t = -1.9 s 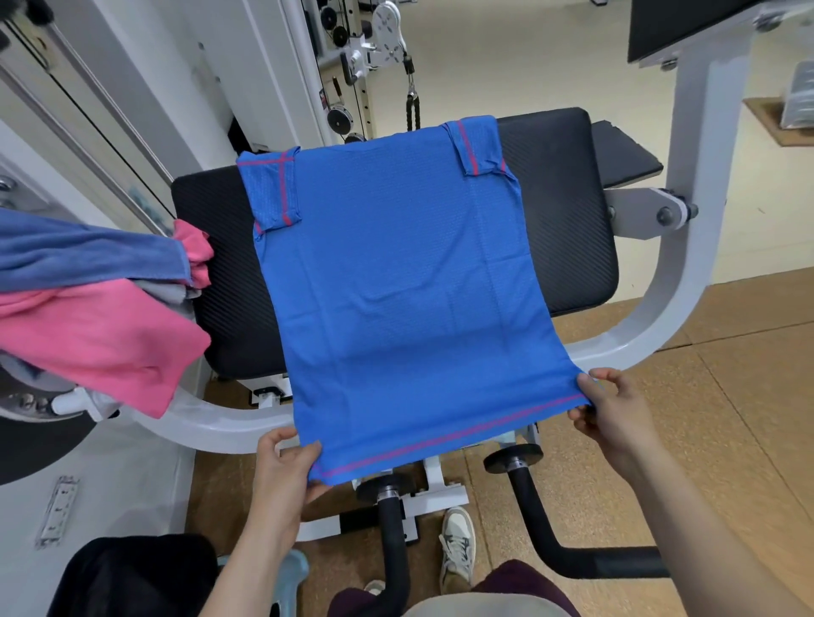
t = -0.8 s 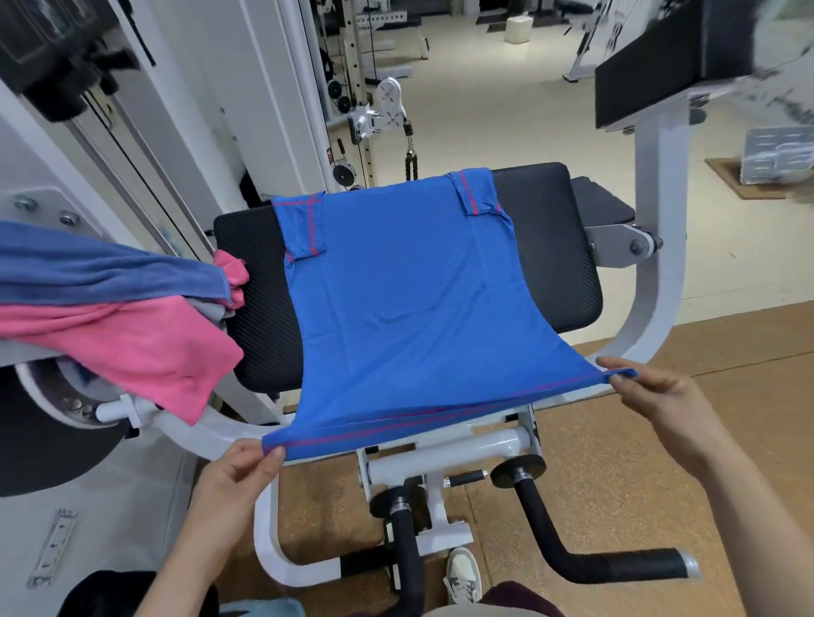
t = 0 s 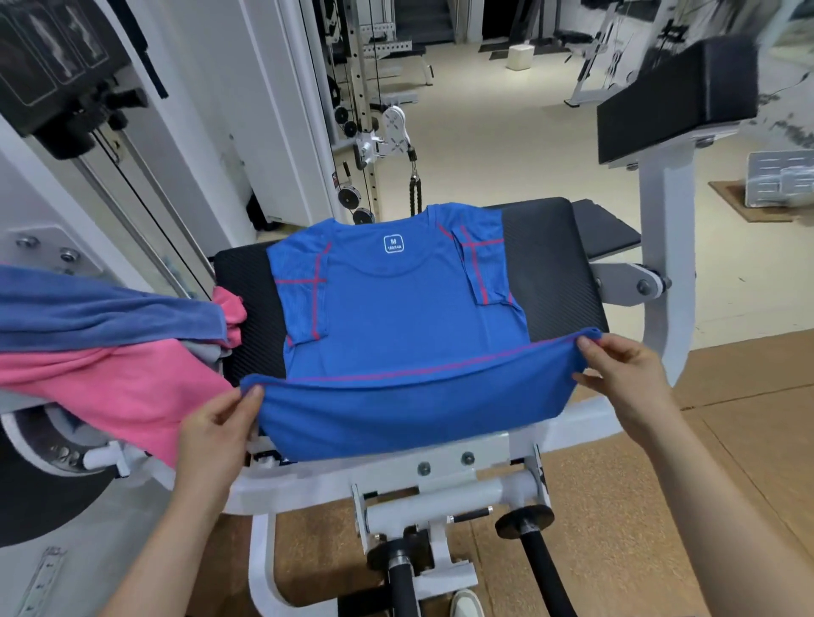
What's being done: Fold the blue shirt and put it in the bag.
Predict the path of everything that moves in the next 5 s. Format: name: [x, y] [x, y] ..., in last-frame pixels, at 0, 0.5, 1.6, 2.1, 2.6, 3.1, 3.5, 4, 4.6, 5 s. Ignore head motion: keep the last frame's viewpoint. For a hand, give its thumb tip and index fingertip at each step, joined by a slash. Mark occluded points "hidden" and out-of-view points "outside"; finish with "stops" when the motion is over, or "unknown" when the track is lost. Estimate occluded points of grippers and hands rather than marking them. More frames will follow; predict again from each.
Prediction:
blue shirt with pink seams: [410, 350] [400, 299] [400, 289] [395, 291] [405, 290] [407, 290] [405, 285] [408, 285] [411, 280] [429, 273]
left hand: [257, 387]/[260, 415] [260, 232]/[263, 258] [341, 251]/[327, 230] [368, 342]/[359, 314] [310, 358]/[293, 346] [316, 364]/[311, 369] [318, 347]/[310, 329] [287, 306]/[281, 304] [293, 244]/[285, 215] [341, 217]/[321, 183]
right hand: [580, 340]/[573, 344] [511, 193]/[508, 205] [465, 251]/[466, 218] [479, 287]/[484, 262] [420, 337]/[417, 306] [362, 387]/[350, 322] [318, 366]/[309, 323] [323, 326]/[314, 326] [332, 328]/[327, 334] [359, 306]/[348, 311]

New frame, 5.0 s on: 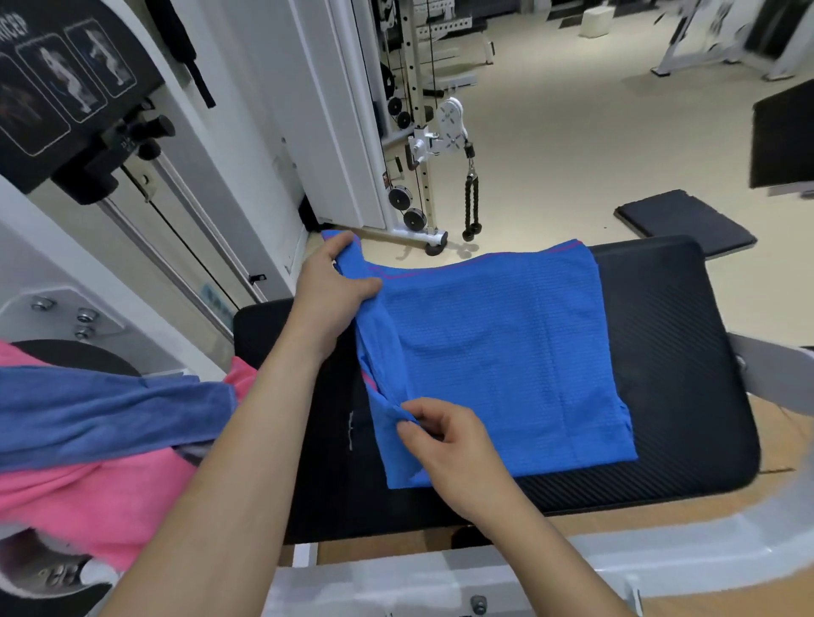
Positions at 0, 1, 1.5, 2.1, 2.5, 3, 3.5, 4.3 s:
blue shirt with pink seams: [493, 366] [535, 376] [558, 383] [519, 341] [523, 356] [531, 359] [532, 361] [528, 379]
left hand: [378, 281]/[354, 233] [593, 283]/[592, 258] [600, 295]/[605, 249] [586, 375]/[595, 330] [480, 471]/[475, 457] [488, 470]/[492, 455] [493, 480]/[489, 448] [511, 495]/[514, 442]
right hand: [396, 420]/[381, 426] [622, 432]/[618, 443] [612, 412]/[612, 432] [584, 436]/[583, 390] [581, 433]/[581, 393] [574, 449]/[564, 401] [550, 474]/[533, 445] [622, 507]/[597, 486]

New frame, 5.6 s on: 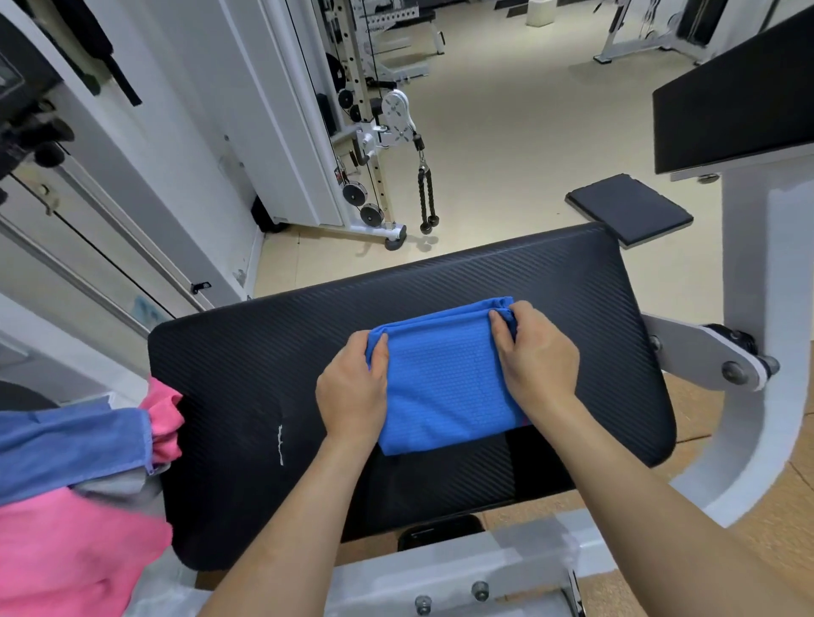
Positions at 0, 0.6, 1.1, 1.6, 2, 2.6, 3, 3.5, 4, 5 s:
blue shirt with pink seams: [445, 378] [454, 376] [446, 359] [441, 374] [443, 370] [474, 415] [422, 413] [400, 426] [404, 415] [405, 401]
left hand: [378, 336]/[377, 357] [405, 340]/[409, 323] [460, 384]/[453, 340] [407, 468]/[411, 426] [398, 441]/[406, 419] [401, 407]/[391, 432] [392, 486]/[395, 491] [372, 497]/[382, 505] [378, 531]/[391, 481] [359, 436]/[363, 435]
right hand: [498, 310]/[513, 334] [494, 308]/[505, 297] [463, 377]/[461, 337] [460, 378]/[463, 334] [472, 428]/[460, 338] [538, 382]/[520, 352] [370, 342]/[401, 329] [373, 382]/[363, 354] [392, 445]/[375, 400] [427, 469]/[405, 446]

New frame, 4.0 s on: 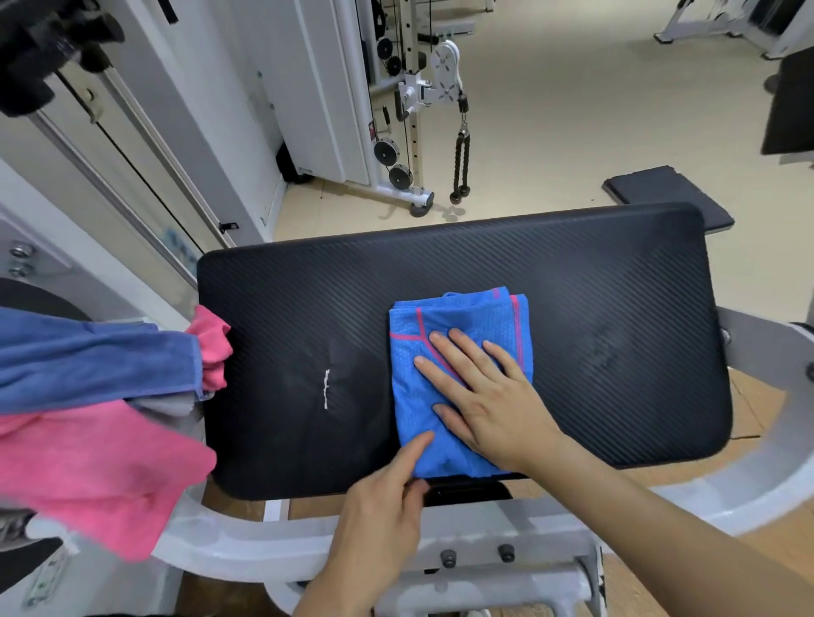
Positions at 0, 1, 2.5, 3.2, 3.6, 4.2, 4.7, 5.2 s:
blue shirt with pink seams: [458, 375] [464, 361] [458, 339] [449, 321] [446, 373] outside hidden outside
left hand: [423, 484]/[442, 438] [413, 390]/[418, 389] [407, 314]/[422, 312] [395, 348]/[414, 311] [351, 331]/[371, 320] outside unknown
right hand: [440, 403]/[427, 357] [481, 431]/[461, 405] [487, 331]/[468, 309] [492, 336]/[475, 308] [492, 321]/[484, 330] outside unknown

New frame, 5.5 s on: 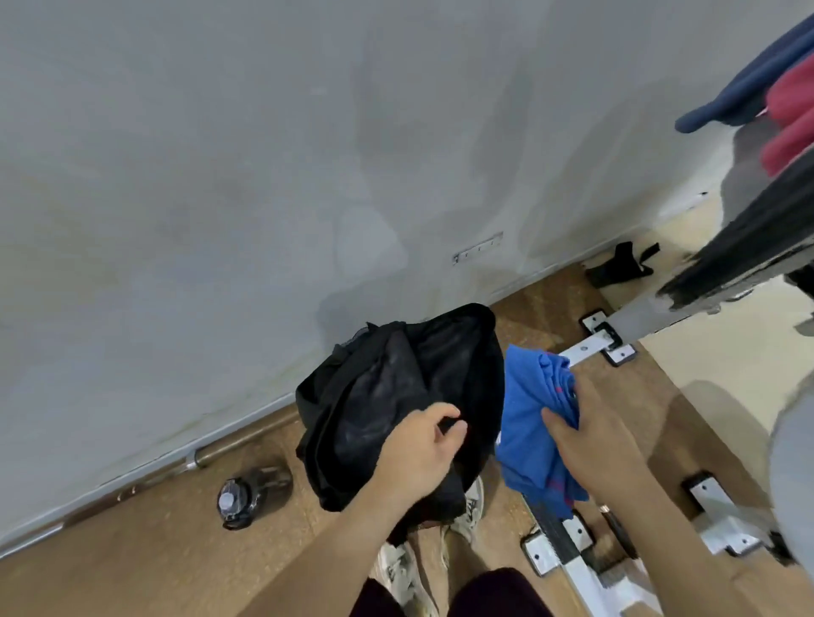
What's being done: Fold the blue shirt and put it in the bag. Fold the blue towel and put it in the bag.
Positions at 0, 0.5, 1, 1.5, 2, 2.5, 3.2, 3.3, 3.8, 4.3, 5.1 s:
blue shirt with pink seams: [537, 426] [479, 390] [374, 382] [399, 364] hidden hidden hidden hidden hidden hidden hidden
black bag: [397, 401] [412, 409] [410, 403] [402, 395] [413, 409] stops
blue towel: [750, 87] [750, 87] [750, 87] [750, 87] [750, 87] [750, 87] [750, 87] [750, 87] outside outside outside
left hand: [465, 419]/[459, 405] [403, 407]/[398, 400] [375, 415]/[371, 405] [416, 404]/[408, 384] [400, 385]/[409, 366] [401, 320]/[456, 323] unknown
right hand: [544, 407]/[556, 388] [490, 385]/[481, 363] [376, 384]/[387, 364] [403, 382]/[391, 372] [492, 351]/[479, 343] [769, 295]/[721, 179] unknown

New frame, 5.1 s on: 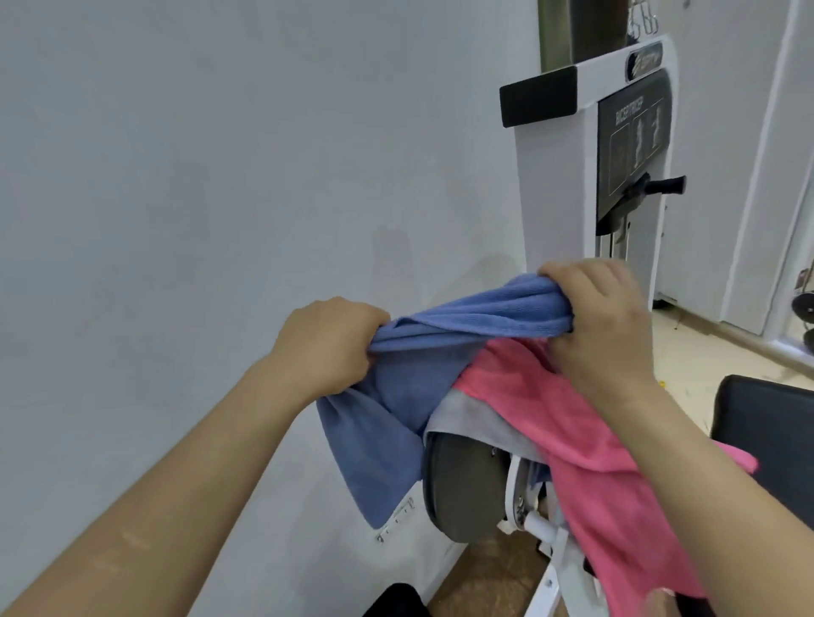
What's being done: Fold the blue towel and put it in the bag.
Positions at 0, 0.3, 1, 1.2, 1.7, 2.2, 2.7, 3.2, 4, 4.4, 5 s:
blue towel: [439, 343] [394, 409] outside hidden hidden outside outside outside outside outside outside
left hand: [357, 343]/[360, 344] [269, 446]/[276, 442] unknown
right hand: [562, 302]/[551, 273] [576, 329]/[548, 309] outside unknown

